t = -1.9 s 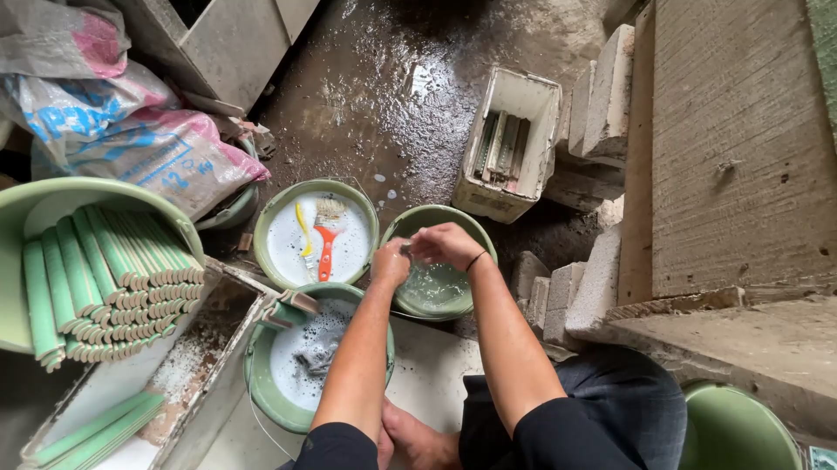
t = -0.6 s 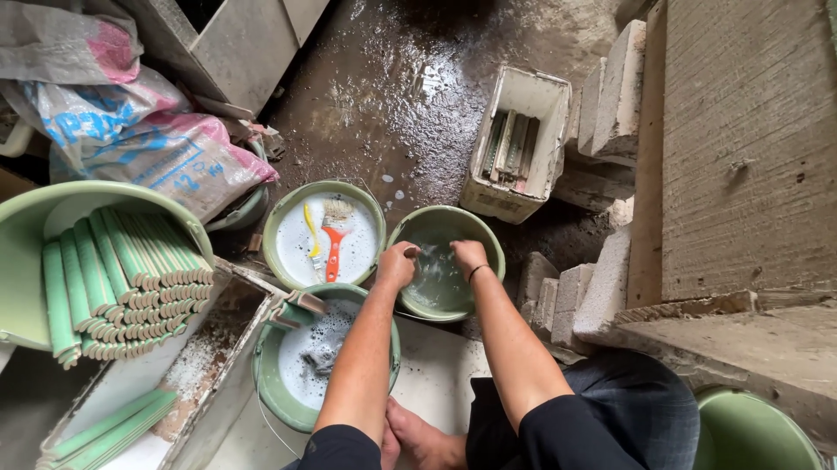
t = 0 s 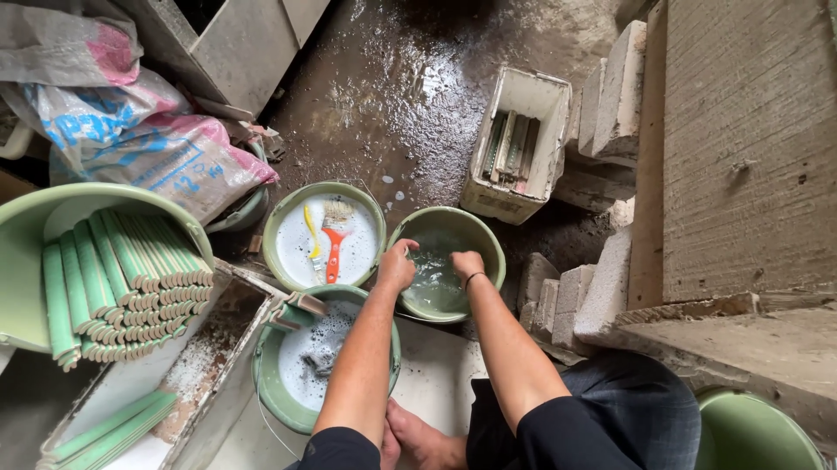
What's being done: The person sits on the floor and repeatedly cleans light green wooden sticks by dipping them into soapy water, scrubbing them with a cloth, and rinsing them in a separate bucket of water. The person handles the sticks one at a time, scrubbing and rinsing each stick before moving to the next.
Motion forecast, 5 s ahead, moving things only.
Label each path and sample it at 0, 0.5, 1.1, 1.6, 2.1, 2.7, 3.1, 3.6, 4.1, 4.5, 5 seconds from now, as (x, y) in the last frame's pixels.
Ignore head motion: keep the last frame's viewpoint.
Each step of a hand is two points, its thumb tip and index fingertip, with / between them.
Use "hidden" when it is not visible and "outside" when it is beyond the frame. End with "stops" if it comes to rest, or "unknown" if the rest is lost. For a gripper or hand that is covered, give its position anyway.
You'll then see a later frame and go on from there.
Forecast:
light green stick: (409, 255) (414, 254) (409, 255) (410, 258) (408, 251) (439, 246) (418, 261) stops
left hand: (412, 263)/(418, 247) (419, 261)/(422, 251) (410, 264)/(413, 250) (415, 262)/(419, 255) (417, 257)/(420, 234) (422, 270)/(418, 244) (426, 271)/(426, 265) stops
right hand: (449, 258)/(452, 259) (442, 237)/(437, 240) (445, 246)/(447, 244) (444, 257)/(441, 254) (434, 242)/(431, 232) (463, 210)/(465, 203) (423, 255)/(426, 250) (420, 240)/(415, 252) (449, 247)/(440, 255) (446, 243)/(446, 245) (439, 234)/(436, 242)

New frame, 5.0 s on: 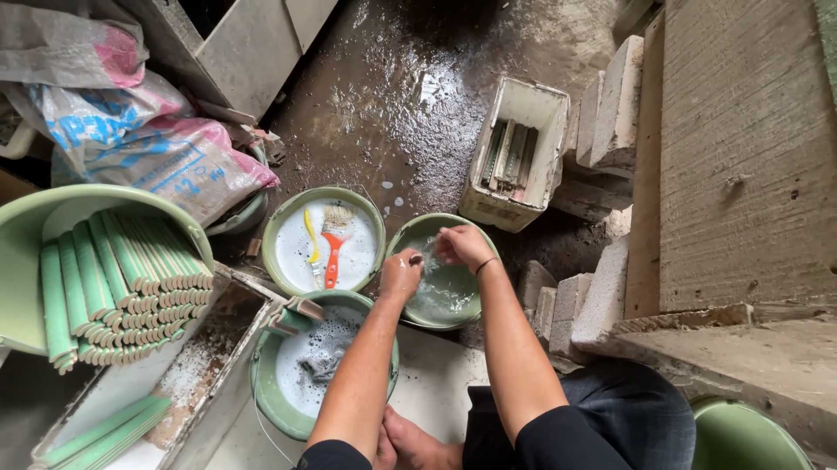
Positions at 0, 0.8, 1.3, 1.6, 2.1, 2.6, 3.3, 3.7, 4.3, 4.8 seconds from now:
light green stick: (416, 261) (416, 262) (417, 265) (433, 270) (508, 172) (431, 283) (421, 282) (439, 260) (445, 241) (406, 259)
left hand: (421, 264)/(422, 257) (425, 264)/(420, 258) (414, 269)/(418, 262) (430, 258)/(438, 252) (509, 146)/(517, 132) (430, 282)/(439, 275) (415, 274)/(422, 258) (441, 254)/(451, 232) (447, 230)/(459, 210) (432, 299)/(446, 289)
right hand: (438, 230)/(435, 238) (433, 256)/(428, 257) (439, 256)/(433, 259) (446, 222)/(440, 220) (502, 196)/(492, 189) (468, 230)/(465, 226) (425, 243)/(416, 253) (467, 208)/(462, 199) (470, 210)/(465, 203) (465, 216)/(462, 208)

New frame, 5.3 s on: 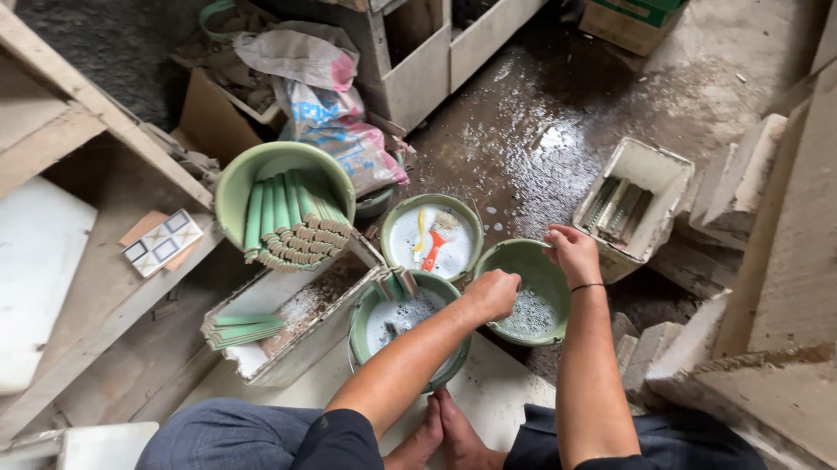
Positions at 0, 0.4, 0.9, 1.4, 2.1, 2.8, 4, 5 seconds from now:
light green stick: (460, 237) (429, 241) (257, 203) (253, 216) (256, 210) stops
gray scrubbing cloth: (394, 330) (394, 330) (394, 330) (394, 330) (394, 330) (394, 330) (401, 311) (402, 305)
left hand: (507, 296)/(515, 294) (406, 250)/(419, 236) (255, 207)/(254, 196) (261, 259)/(253, 234) (253, 246)/(261, 230) (389, 301)/(393, 289) (385, 298)/(379, 297) (388, 296)/(384, 289)
right hand: (552, 231)/(551, 226) (546, 230)/(544, 223) (471, 245)/(468, 235) (453, 248)/(450, 239) (420, 267)/(415, 258) (403, 288)/(409, 278) (408, 326)/(409, 303) (397, 290)/(415, 286)

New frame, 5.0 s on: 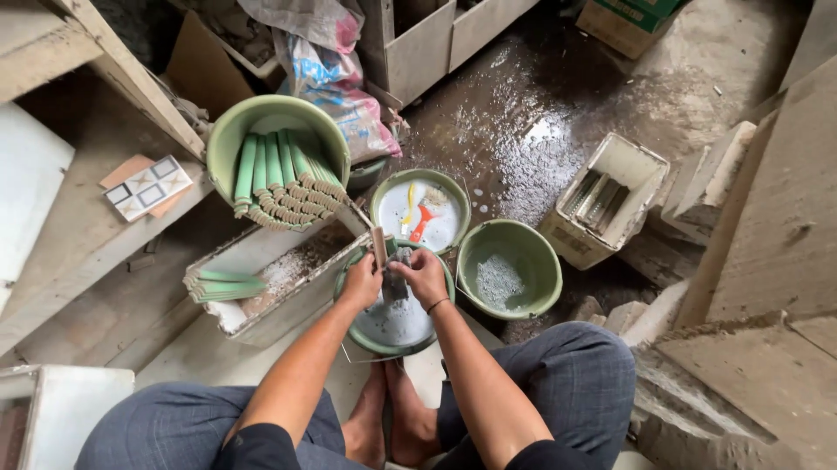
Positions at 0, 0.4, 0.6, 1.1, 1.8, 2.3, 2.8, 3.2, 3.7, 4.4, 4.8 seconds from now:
light green stick: (379, 251) (399, 240) (401, 244) (400, 250) (403, 257) (405, 265) (408, 275) (400, 279) (404, 280) (399, 262) (407, 274)
gray scrubbing cloth: (396, 279) (404, 256) (409, 258) (405, 271) (407, 273) (410, 284) (427, 269) (419, 271) (424, 272) (402, 282) (426, 265)
left hand: (380, 270)/(376, 263) (387, 260)/(393, 238) (394, 258)/(397, 242) (395, 262)/(395, 247) (394, 273)/(396, 254) (393, 278)/(399, 265) (397, 292)/(399, 300) (385, 294)/(388, 308) (391, 295)/(392, 310) (383, 284)/(384, 295) (395, 293)/(395, 308)
right hand: (391, 264)/(409, 262) (401, 242)/(413, 230) (406, 245)/(410, 240) (400, 260)/(400, 257) (401, 261)/(401, 262) (399, 271)/(405, 265) (423, 248)/(422, 251) (413, 248)/(412, 258) (420, 247)/(417, 261) (394, 270)/(394, 271) (420, 248)/(418, 255)

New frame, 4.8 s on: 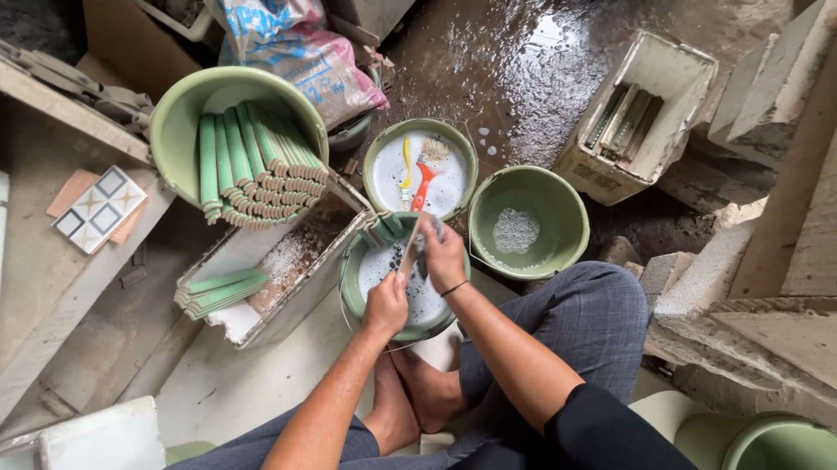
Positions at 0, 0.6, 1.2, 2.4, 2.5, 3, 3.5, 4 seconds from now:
light green stick: (409, 253) (410, 245) (407, 255) (414, 235) (408, 247) (401, 244) (345, 221) (362, 236)
gray scrubbing cloth: (429, 243) (411, 263) (424, 250) (414, 256) (423, 247) (411, 247) (394, 262) (420, 257)
left hand: (399, 274)/(403, 288) (395, 275)/(396, 287) (399, 278)/(399, 292) (401, 264)/(397, 284) (400, 273)/(397, 291) (388, 240)/(390, 247) (330, 189)/(342, 209) (336, 230)/(352, 230)
right hand: (419, 225)/(417, 233) (412, 244)/(408, 261) (416, 226)/(411, 242) (404, 241)/(404, 264) (413, 225)/(408, 247) (396, 239)/(402, 249) (375, 262)/(388, 269) (427, 217)/(419, 237)

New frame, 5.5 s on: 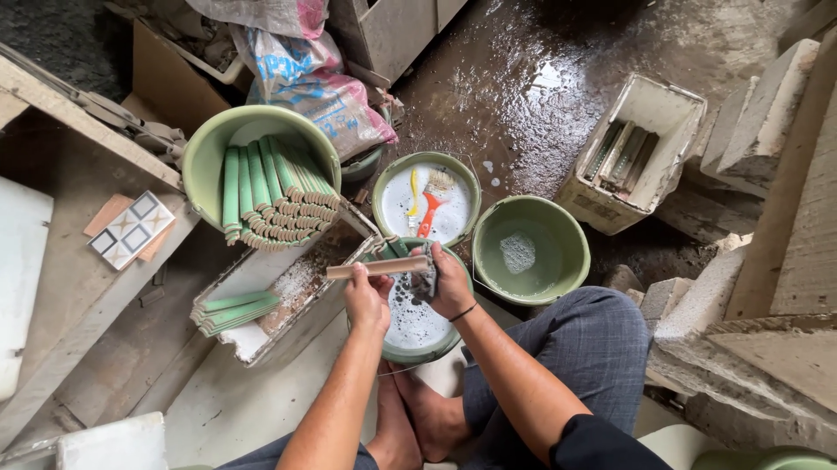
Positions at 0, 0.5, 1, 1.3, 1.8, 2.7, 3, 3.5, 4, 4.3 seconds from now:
light green stick: (378, 268) (377, 267) (376, 262) (387, 273) (412, 256) (420, 261) (434, 261) (418, 264) (422, 272) (422, 255)
gray scrubbing cloth: (424, 275) (419, 276) (427, 262) (426, 270) (416, 274) (424, 272) (427, 274) (425, 268) (436, 261) (424, 264)
left hand: (352, 262)/(370, 270) (354, 264)/(370, 269) (356, 263)/(371, 267) (384, 272)/(392, 272) (399, 279)/(402, 283) (408, 285)/(406, 293) (417, 278)/(415, 282) (407, 286)/(405, 291) (406, 291)/(407, 297) (403, 267)/(404, 273)
right hand: (435, 243)/(416, 253) (431, 242)/(413, 248) (443, 241)/(425, 242) (434, 241)/(428, 242) (416, 246)/(409, 253) (427, 250)/(416, 255) (441, 247)/(423, 253) (434, 244)/(414, 251) (445, 238)/(429, 246) (422, 246)/(410, 257)

